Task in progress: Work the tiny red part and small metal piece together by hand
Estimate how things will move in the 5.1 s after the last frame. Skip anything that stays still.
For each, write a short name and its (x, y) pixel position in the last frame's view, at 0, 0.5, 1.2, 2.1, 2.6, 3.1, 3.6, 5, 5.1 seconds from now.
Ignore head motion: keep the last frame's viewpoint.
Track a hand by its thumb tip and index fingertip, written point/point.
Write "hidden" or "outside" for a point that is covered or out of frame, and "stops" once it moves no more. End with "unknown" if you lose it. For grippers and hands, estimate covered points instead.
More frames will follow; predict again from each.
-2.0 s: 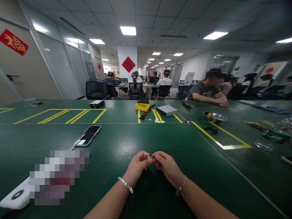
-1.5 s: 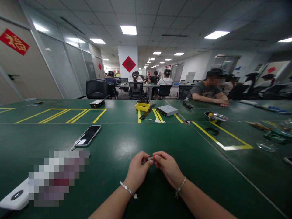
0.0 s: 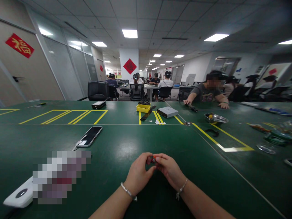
tiny red plastic part: (154, 160) (154, 165) (154, 164) (153, 165) (190, 170) (228, 175) (269, 180) hidden hidden
small silver metal piece: (151, 159) (154, 167) (154, 167) hidden hidden hidden (265, 181) hidden hidden
left hand: (153, 167)/(154, 159) (153, 170)/(156, 163) (152, 169)/(154, 164) (153, 171)/(154, 162) (151, 165)/(152, 159) (151, 165)/(152, 160) (153, 167)/(152, 151) (153, 171)/(155, 163) (153, 171)/(155, 162)
right hand: (156, 159)/(154, 157) (156, 162)/(155, 158) (156, 161)/(155, 162) (154, 162)/(154, 158) (244, 164)/(241, 163) (259, 169)/(256, 171) (171, 162)/(168, 151) (255, 174)/(261, 176) (253, 172)/(262, 174)

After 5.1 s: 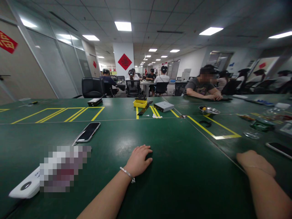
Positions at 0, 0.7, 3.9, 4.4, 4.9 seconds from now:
left hand: (151, 159)/(153, 152) (151, 159)/(153, 152) (152, 158)/(156, 151) (147, 153)/(149, 147) (145, 154)/(147, 147)

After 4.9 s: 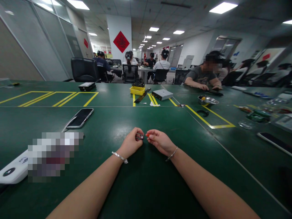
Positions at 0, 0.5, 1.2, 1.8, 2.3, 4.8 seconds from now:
left hand: (140, 141)/(143, 135) (144, 139)/(146, 133) (145, 139)/(144, 134) (144, 137)/(144, 137) (144, 137)/(143, 136) (147, 145)/(148, 135)
right hand: (149, 137)/(148, 133) (148, 137)/(148, 134) (148, 133)/(148, 135) (150, 132)/(145, 134) (148, 133)/(144, 135) (225, 140)/(221, 140)

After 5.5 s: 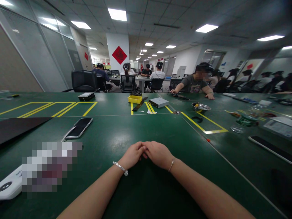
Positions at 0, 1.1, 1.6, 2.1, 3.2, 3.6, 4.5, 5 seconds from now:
tiny red plastic part: (209, 141) (153, 135) (150, 138) (147, 141) stops
left hand: (147, 147)/(149, 148) (138, 141)/(136, 138) (141, 143)/(139, 139) (139, 138)/(140, 146) (142, 146)/(138, 142) (140, 142)/(142, 138) (144, 144)/(142, 143) (142, 142)/(143, 145)
right hand: (145, 151)/(142, 148) (154, 137)/(153, 134) (148, 139)/(145, 139) (149, 137)/(146, 141) (149, 136)/(146, 141) (146, 143)/(146, 140) (148, 139)/(147, 141) (147, 140)/(146, 140)

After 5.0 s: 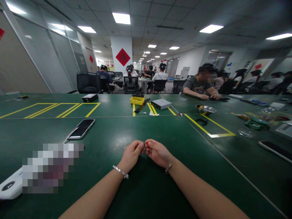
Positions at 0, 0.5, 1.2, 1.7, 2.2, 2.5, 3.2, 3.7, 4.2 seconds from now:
tiny red plastic part: (147, 144) (149, 143) (149, 141) (149, 141) (149, 141) (145, 144) (140, 145) stops
small silver metal piece: (144, 145) (145, 146) (146, 147) (144, 147) (142, 148) (142, 146) (139, 148) stops
left hand: (144, 145)/(145, 148) (146, 150)/(143, 148) (146, 150)/(143, 148) (146, 152)/(141, 150) (143, 152)/(142, 148) (143, 149)/(142, 146) (140, 148)/(140, 142) stops
right hand: (149, 143)/(148, 143) (151, 140)/(148, 141) (150, 144)/(150, 140) (151, 141)/(150, 140) (150, 142)/(150, 140) (146, 144)/(147, 141) (146, 143)/(141, 144) (145, 145)/(141, 148) (144, 147)/(140, 147)

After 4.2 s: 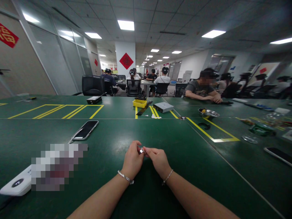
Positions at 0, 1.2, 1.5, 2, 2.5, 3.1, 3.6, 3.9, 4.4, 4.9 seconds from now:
tiny red plastic part: (144, 149) (209, 151) (222, 152) (222, 152) (222, 152) (222, 152) hidden hidden hidden hidden
small silver metal piece: (141, 151) (210, 153) (223, 154) hidden hidden hidden (141, 147) (140, 147) (144, 146) (146, 145)
left hand: (143, 150)/(141, 145) (147, 157)/(148, 147) (147, 156)/(148, 145) (148, 159)/(150, 149) (148, 159)/(149, 149) (142, 142)/(151, 147) (142, 148)/(143, 142) (142, 149)/(142, 143) (145, 147)/(146, 145) (145, 146)/(147, 145)
right hand: (146, 149)/(142, 149) (218, 142)/(218, 139) (158, 151)/(155, 142) (219, 147)/(218, 141) (217, 146)/(214, 143) (147, 158)/(141, 156) (211, 144)/(212, 141) (212, 148)/(210, 148) (158, 142)/(158, 145) (154, 146)/(153, 146)

